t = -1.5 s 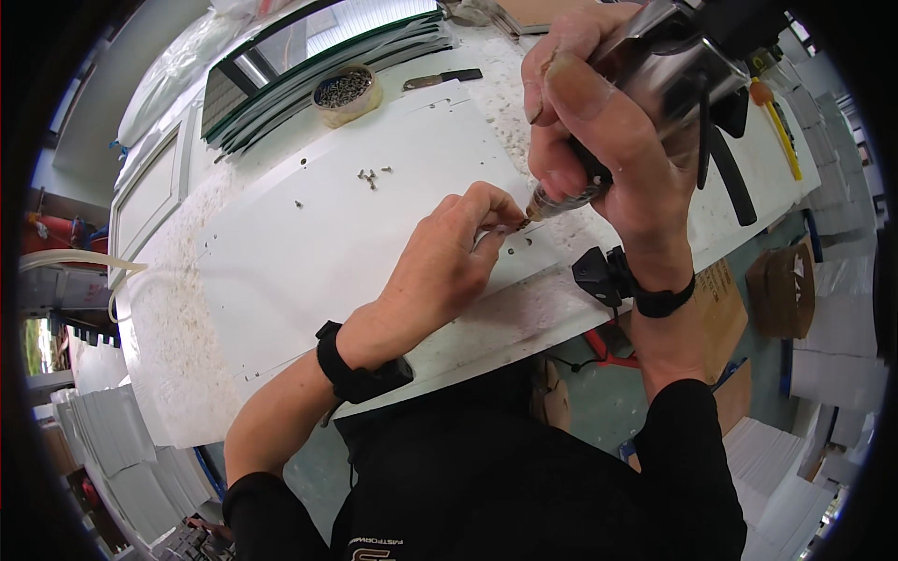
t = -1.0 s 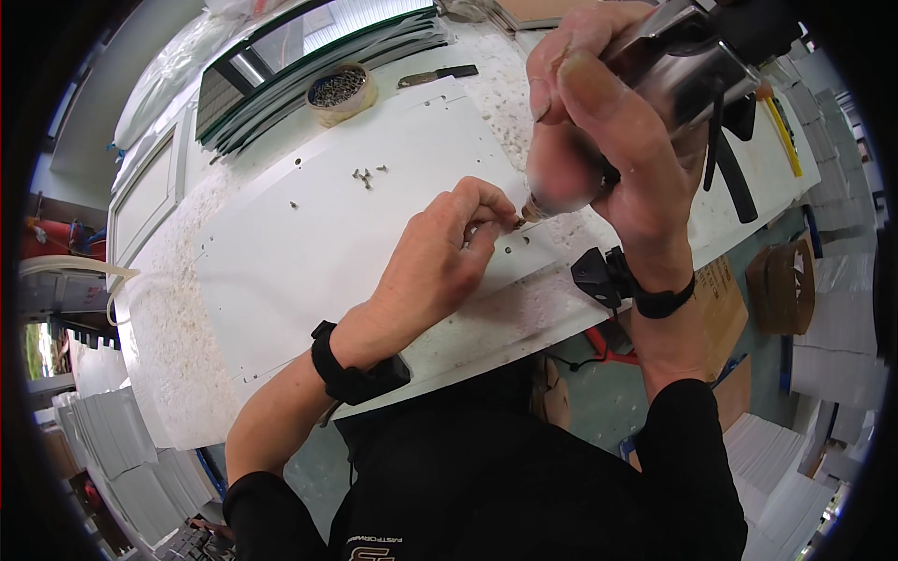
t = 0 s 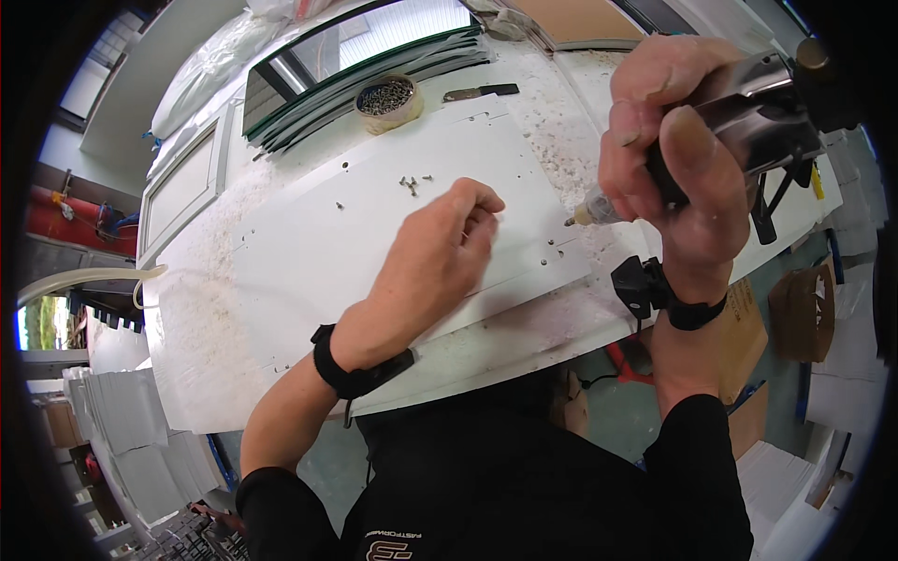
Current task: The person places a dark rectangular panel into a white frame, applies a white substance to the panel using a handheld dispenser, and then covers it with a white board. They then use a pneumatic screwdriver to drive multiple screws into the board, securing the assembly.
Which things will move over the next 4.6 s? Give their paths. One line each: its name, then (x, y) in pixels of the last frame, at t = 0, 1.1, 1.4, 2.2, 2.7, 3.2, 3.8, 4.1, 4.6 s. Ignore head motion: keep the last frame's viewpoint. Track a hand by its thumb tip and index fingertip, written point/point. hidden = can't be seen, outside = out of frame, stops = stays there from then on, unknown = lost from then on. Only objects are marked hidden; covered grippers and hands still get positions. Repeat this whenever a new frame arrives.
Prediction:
pneumatic screwdriver: (709, 140) (660, 120) (647, 116) (588, 69) (568, 67) (561, 69) (604, 72) (600, 75) (577, 62)
small metal screw: hidden (494, 235) (498, 235) (513, 181) stops
left hand: (484, 223)/(486, 208) (491, 225)/(484, 218) (490, 224)/(486, 209) (498, 188)/(501, 170) (496, 188)/(504, 171) (492, 183)/(499, 167) (399, 182)/(409, 170) (399, 190)/(400, 181) (437, 187)/(425, 183)
right hand: (678, 134)/(641, 79) (731, 26)/(678, 20) (722, 21)/(672, 22) outside outside/(521, 6) (489, 36)/(516, 58) outside/(580, 29) outside/(581, 31) outside

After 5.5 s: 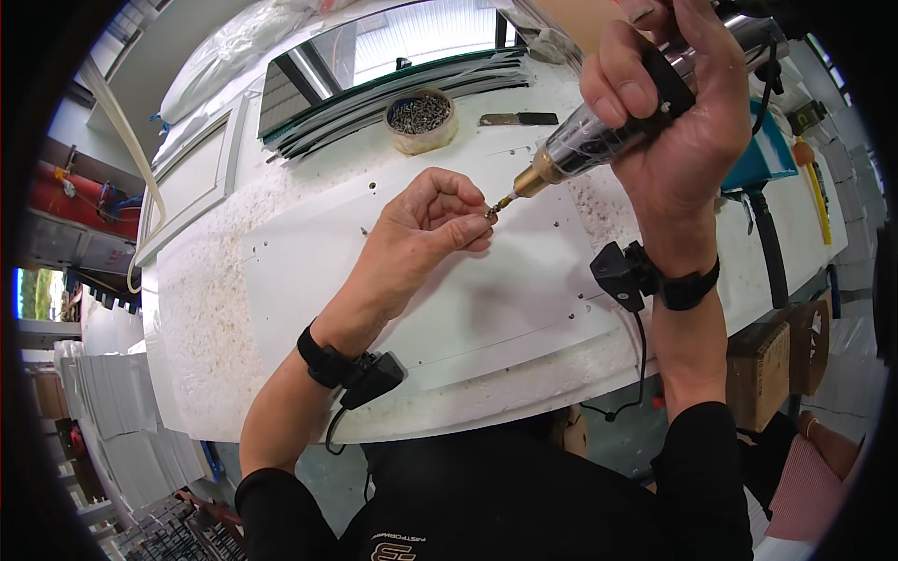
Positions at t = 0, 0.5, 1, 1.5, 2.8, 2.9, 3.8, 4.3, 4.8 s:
pneumatic screwdriver: (638, 109) (573, 65) (566, 60) (569, 67) (609, 85) (610, 85) (534, 101) (478, 106) (300, 103)
small metal screw: (491, 216) (519, 159) (529, 149) (531, 150) (524, 163) (524, 163) hidden hidden hidden
small metal screw: hidden hidden hidden hidden hidden hidden (434, 241) (440, 242) (398, 187)
left hand: (483, 216)/(475, 200) (504, 180)/(507, 160) (505, 172)/(514, 153) (501, 169)/(512, 153) (439, 220)/(444, 215) (440, 221)/(442, 215) (397, 240)/(392, 225) (395, 243)/(393, 227) (359, 203)/(360, 189)
right hand: outside/(654, 25) outside outside outside outside/(590, 18) outside/(588, 14) outside outside (215, 17)/(257, 50)

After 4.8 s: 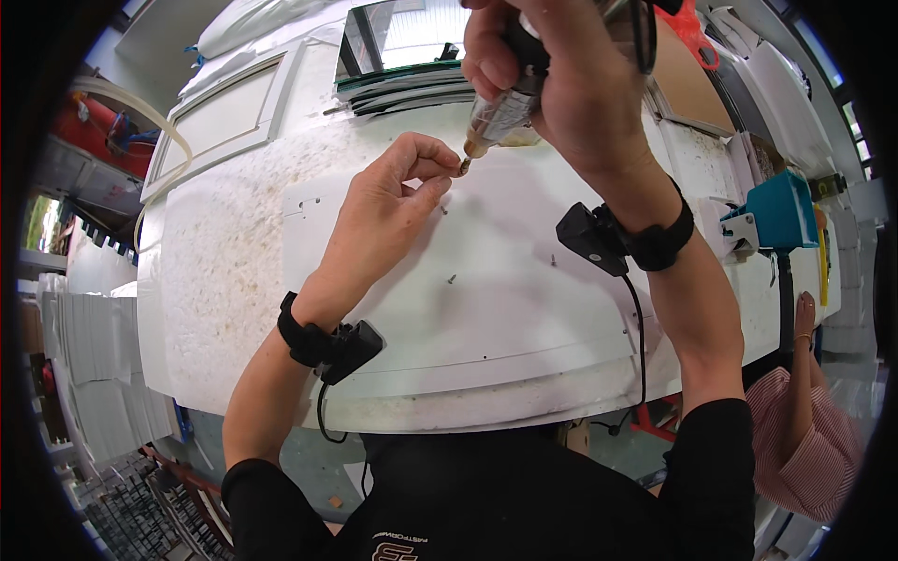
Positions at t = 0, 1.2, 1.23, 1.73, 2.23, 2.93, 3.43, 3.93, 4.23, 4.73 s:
pneumatic screwdriver: (530, 63) (472, 78) (474, 78) (668, 163) (691, 264) (677, 291) (632, 388) (593, 401) (632, 399) (688, 329)
small metal screw: (443, 209) (443, 209) (443, 209) (457, 262) (469, 313) (484, 313) (493, 331) (484, 366) stops
left hand: (448, 180)/(450, 166) (435, 197)/(444, 184) (435, 199)/(443, 187) (432, 228)/(428, 221) (464, 319)/(452, 305) (476, 330)/(466, 313) (472, 353)/(483, 340) (459, 346)/(475, 327) (447, 313)/(448, 291) (454, 253)/(450, 249)
right hand: outside (364, 45)/(400, 71) (379, 29)/(413, 61) (753, 51)/(683, 76) (820, 177)/(776, 174) (804, 207)/(753, 217) (648, 388)/(590, 335) (470, 411)/(488, 358) (601, 396)/(548, 353) (781, 276)/(725, 269)

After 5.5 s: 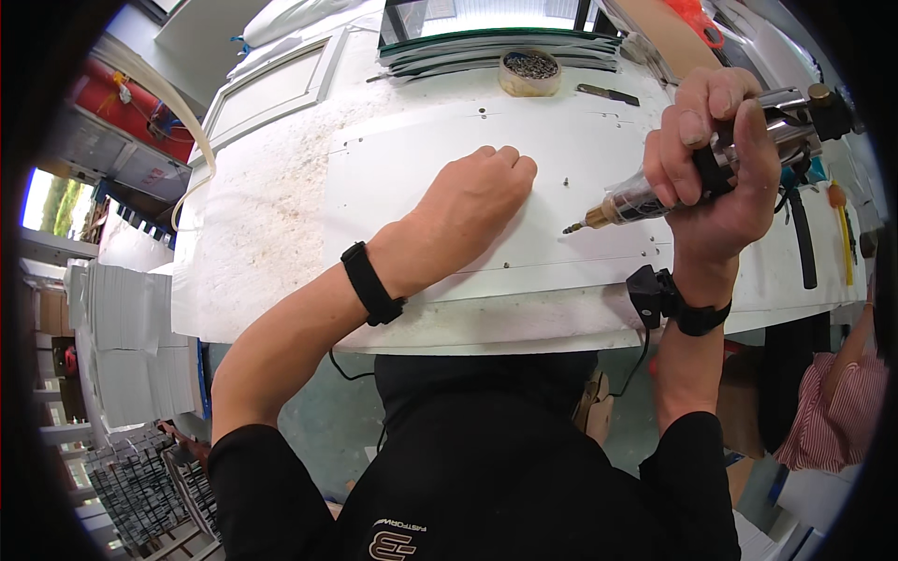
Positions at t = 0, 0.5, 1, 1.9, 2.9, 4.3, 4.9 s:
pneumatic screwdriver: (702, 165) (599, 153) (396, 164) (325, 187) (219, 217) (704, 102) (704, 115)
small metal screw: (422, 208) (379, 226) (353, 281) (348, 282) (350, 265) hidden hidden
small metal screw: (565, 181) (565, 181) (565, 181) (565, 181) (565, 181) (565, 181) (503, 189)
left hand: (510, 191)/(510, 184) (373, 227)/(367, 219) (350, 283)/(344, 264) (344, 280)/(343, 266) (344, 275)/(340, 258) (552, 184)/(559, 175) (538, 190)/(533, 178)
right hand: (760, 114)/(714, 108) (724, 44)/(652, 33) outside/(355, 53) (332, 30)/(271, 101) (165, 194)/(195, 208) (716, 37)/(692, 55) (741, 56)/(702, 63)

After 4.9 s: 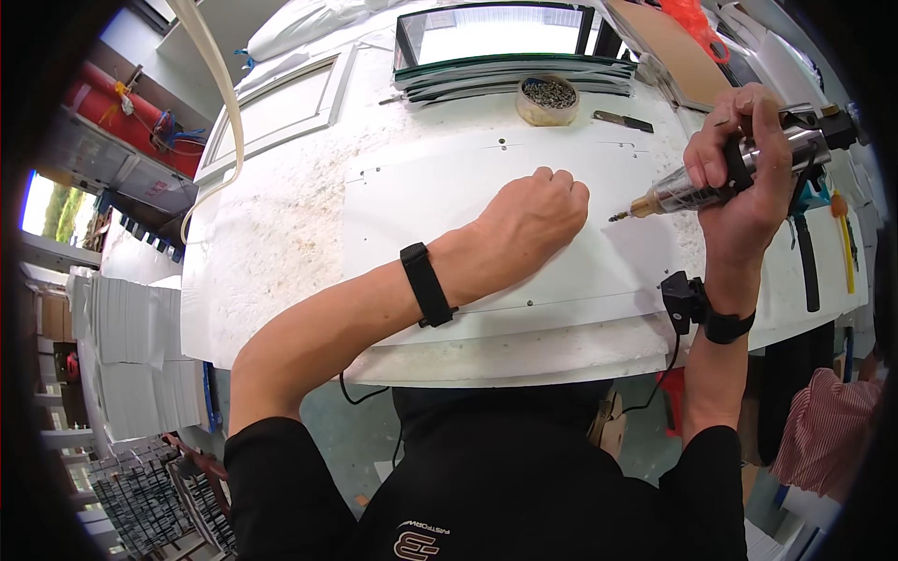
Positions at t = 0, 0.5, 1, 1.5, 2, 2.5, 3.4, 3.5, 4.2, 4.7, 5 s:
pneumatic screwdriver: (730, 165) (632, 112) (476, 108) (295, 138) (275, 161) (277, 163) (478, 35) (622, 6) (667, 46) (657, 39) outside
small metal screw: (526, 227) (463, 239) (415, 255) (378, 241) (366, 238) (367, 239) hidden hidden hidden hidden (365, 244)
small metal screw: hidden hidden hidden hidden hidden hidden hidden hidden hidden (451, 128) (396, 195)
left hand: (556, 222)/(552, 210) (457, 236)/(447, 229) (402, 253)/(402, 237) (369, 249)/(366, 232) (351, 252)/(355, 233) (348, 254)/(353, 234) (407, 182)/(407, 170) (490, 113)/(485, 109) (541, 108)/(539, 99) (445, 131)/(440, 129) (385, 191)/(387, 178)
right hand: (770, 108)/(731, 111) outside outside (233, 29)/(270, 93) (212, 146)/(236, 163) (220, 153)/(250, 172) outside outside outside/(656, 2) outside outside

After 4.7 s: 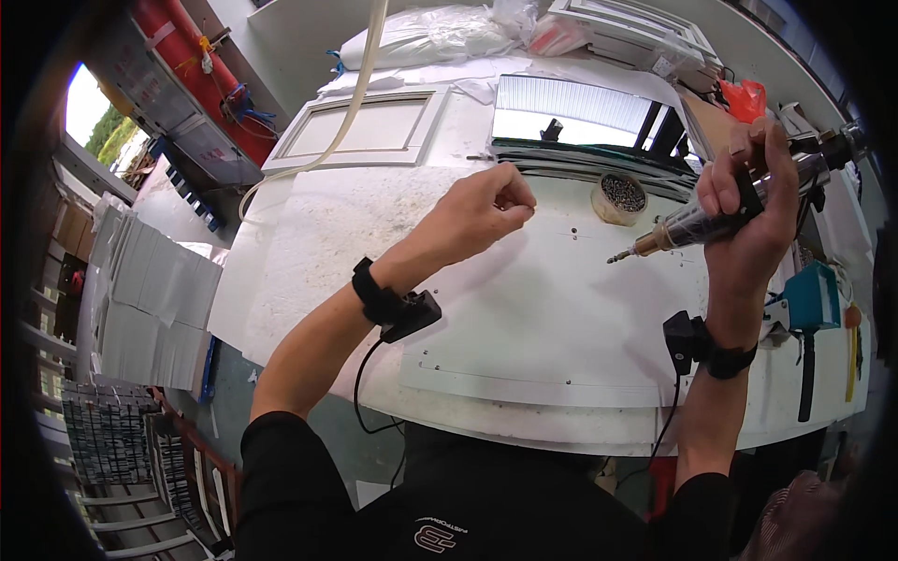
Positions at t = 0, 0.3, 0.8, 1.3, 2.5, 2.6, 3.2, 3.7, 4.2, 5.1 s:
pneumatic screwdriver: (730, 199) (651, 170) (546, 162) (530, 157) (402, 144) (410, 144) (423, 149) (409, 158) (391, 168) (329, 266)
small metal screw: (533, 209) (474, 258) (470, 266) (463, 263) (432, 230) (441, 231) (448, 234) (441, 239) hidden hidden
left hand: (528, 212)/(524, 207) (467, 253)/(469, 240) (459, 265)/(462, 251) (453, 262)/(457, 247) (425, 234)/(424, 222) (427, 236)/(430, 223) (429, 241)/(438, 228) (422, 235)/(431, 219) (414, 232)/(329, 128) (386, 289)/(388, 282)
right hand: (781, 132)/(742, 139) (716, 70)/(663, 81) (575, 52)/(542, 90) (547, 51)/(521, 91) (341, 54)/(366, 101) (346, 87)/(370, 124) (381, 112)/(396, 140) (358, 161)/(379, 177) (361, 163)/(363, 160) (506, 342)/(498, 311)

